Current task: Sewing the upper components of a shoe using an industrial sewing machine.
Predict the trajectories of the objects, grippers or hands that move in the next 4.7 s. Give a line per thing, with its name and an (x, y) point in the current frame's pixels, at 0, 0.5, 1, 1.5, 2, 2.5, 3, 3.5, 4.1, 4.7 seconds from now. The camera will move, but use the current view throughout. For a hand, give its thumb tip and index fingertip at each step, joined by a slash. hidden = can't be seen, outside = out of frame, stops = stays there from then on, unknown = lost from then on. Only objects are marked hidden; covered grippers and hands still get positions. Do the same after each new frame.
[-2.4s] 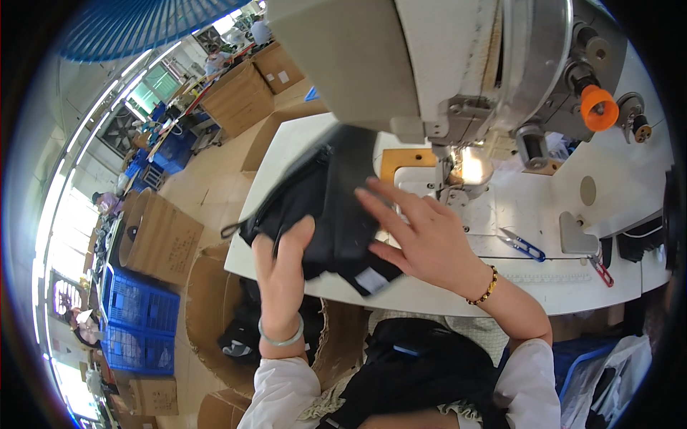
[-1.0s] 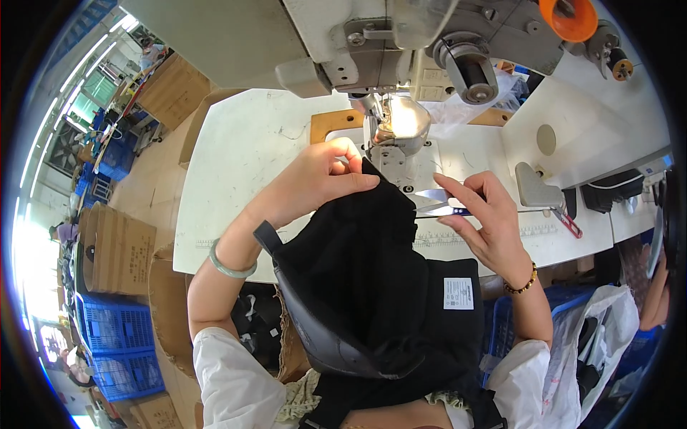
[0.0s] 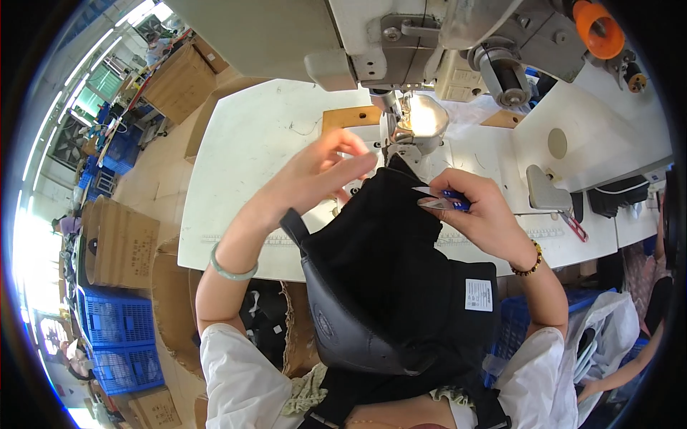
black shoe upper: (381, 279) (376, 281) (357, 279) (357, 273) (355, 274) (353, 279) (349, 284) (346, 283) (349, 269) (192, 90)
blue thread snips: (444, 199) (372, 191) (331, 200) (346, 186) (336, 192) (327, 205) (324, 213) (328, 211) (404, 177) (462, 194)
left hand: (372, 165)/(351, 174) (340, 214)/(321, 210) (321, 215)/(344, 194) (321, 214)/(340, 200) (317, 218)/(336, 203) (307, 226)/(332, 209) (302, 234)/(328, 218) (302, 234)/(319, 223) (293, 228)/(307, 222) (166, 163)/(182, 157)
right hand: (432, 213)/(442, 187) (386, 217)/(385, 196) (352, 216)/(355, 188) (355, 202)/(360, 177) (350, 207)/(353, 183) (344, 220)/(346, 192) (342, 226)/(344, 198) (340, 224)/(343, 201) (405, 195)/(411, 169) (467, 205)/(469, 190)

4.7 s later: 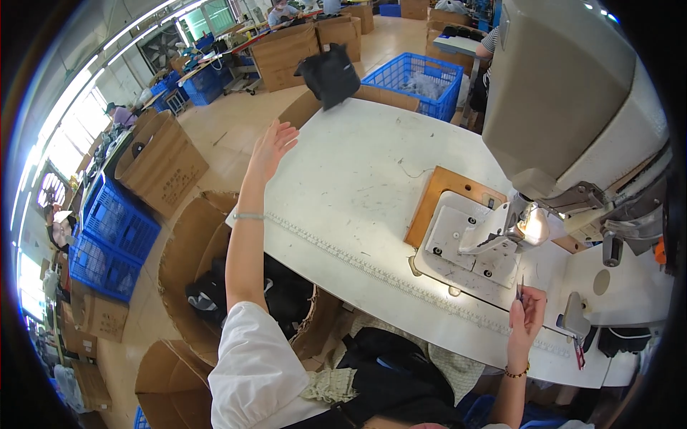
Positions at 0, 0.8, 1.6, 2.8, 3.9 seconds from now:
blue thread snips: (521, 293) hidden (528, 313) stops
black shoe upper: hidden (231, 315) (218, 249) (384, 186) (419, 169)
left hand: (271, 125)/(287, 129) (245, 312)/(242, 314) (228, 263)/(223, 264) (308, 156)/(317, 163) (382, 173)/(383, 166)
right hand: (518, 303)/(525, 291) (518, 248)/(528, 236) (487, 250)/(501, 235) (419, 221)/(401, 224) (389, 208)/(399, 213)

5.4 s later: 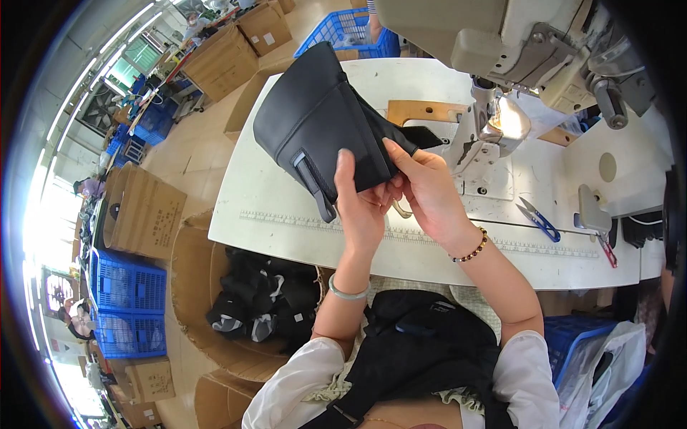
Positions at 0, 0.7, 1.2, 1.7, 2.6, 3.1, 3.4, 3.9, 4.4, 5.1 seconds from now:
black shoe upper: (322, 129) (306, 150) (414, 296) (433, 281) (430, 283) (422, 275) (417, 276) (420, 281) (437, 278) (355, 104)
left hand: (337, 159)/(374, 162) (283, 153)/(325, 185) (355, 233)/(353, 181) (418, 213)/(413, 194) (419, 193)/(402, 185) (418, 206)/(410, 188) (416, 212)/(414, 184) (414, 221)/(411, 197) (418, 210)/(414, 195) (325, 113)/(326, 84)
right hand: (397, 142)/(401, 167) (388, 196)/(390, 134) (440, 234)/(438, 208) (457, 216)/(455, 207) (457, 248)/(449, 231) (455, 276)/(450, 260) (451, 278)/(448, 265) (450, 270)/(441, 265) (458, 203)/(473, 190) (378, 129)/(362, 157)

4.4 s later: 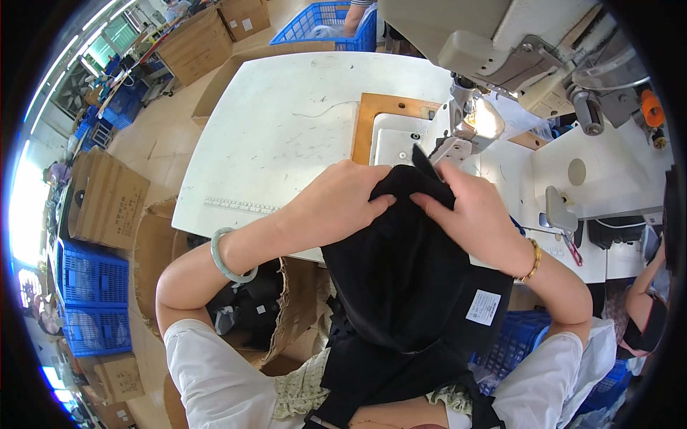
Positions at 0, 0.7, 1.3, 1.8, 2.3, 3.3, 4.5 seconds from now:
black shoe upper: (406, 268) (333, 92) (322, 108) (312, 97) (386, 85) (445, 97) (449, 130)
left hand: (388, 200)/(384, 185) (300, 99)/(306, 69) (328, 167)/(357, 184) (336, 97)/(355, 113) (435, 68)/(435, 59) (433, 75)/(442, 93) (443, 125)/(437, 118)
right hand: (428, 195)/(444, 183) (354, 118)/(335, 145) (366, 140)/(356, 139) (418, 130)/(393, 128) (492, 101)/(450, 108) (506, 105)/(504, 106) (510, 132)/(506, 118)

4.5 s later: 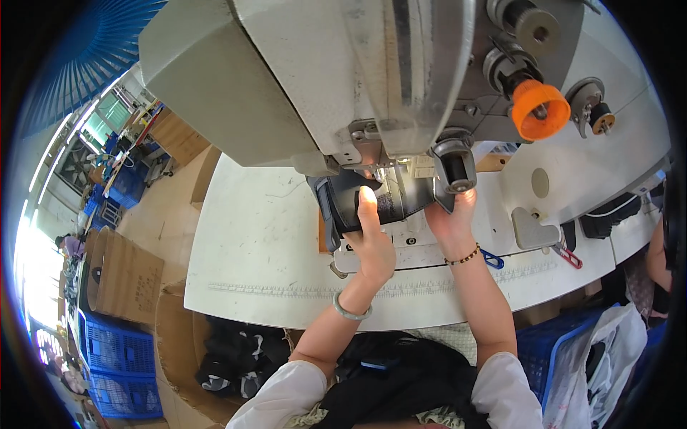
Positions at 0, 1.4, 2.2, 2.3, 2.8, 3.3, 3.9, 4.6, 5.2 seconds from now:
black shoe upper: (381, 198) (385, 202) (388, 199) (387, 199) (384, 194) (381, 191) (341, 192) (337, 189) (312, 178)
left hand: (371, 198)/(369, 189) (367, 198)/(374, 189) (364, 196)/(369, 183) (365, 194)/(370, 182) (364, 200)/(368, 188) (371, 199)/(370, 181) (363, 174)/(373, 187) (358, 174)/(367, 186) (333, 155)/(345, 154)
right hand: (446, 177)/(439, 164) (449, 183)/(442, 171) (447, 179)/(445, 174) (449, 179)/(445, 175) (451, 171)/(447, 170) (448, 169)/(447, 171) (440, 156)/(442, 164) (438, 152)/(434, 159) (422, 139)/(415, 141)

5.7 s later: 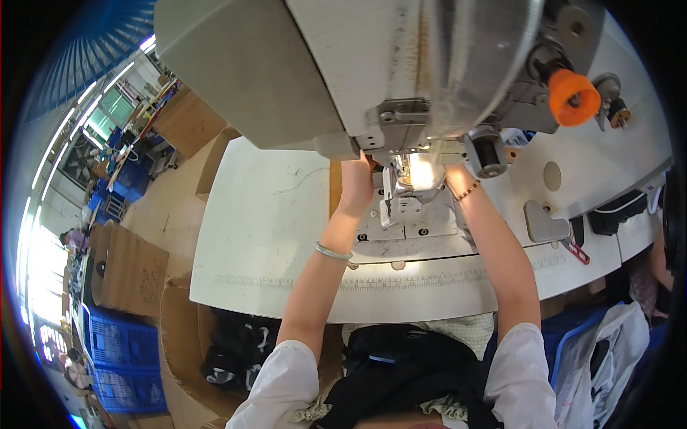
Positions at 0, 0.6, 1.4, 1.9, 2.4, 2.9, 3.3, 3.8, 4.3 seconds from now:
black shoe upper: (351, 167) (384, 169) (404, 178) (405, 189) stops
left hand: (376, 161)/(377, 147) (378, 148)/(374, 138) (387, 176)/(389, 174) (384, 202)/(388, 183) (386, 208)/(388, 186) (390, 205)/(392, 188) (392, 211)/(385, 179) (387, 207)/(383, 181) (388, 206)/(386, 178)
right hand: (421, 118)/(416, 112) (436, 138)/(430, 139) (443, 151)/(440, 165) (444, 162)/(450, 180) (446, 165)/(456, 186) (444, 170)/(458, 191) (444, 167)/(458, 189) (447, 165)/(459, 188) (448, 161)/(448, 182)

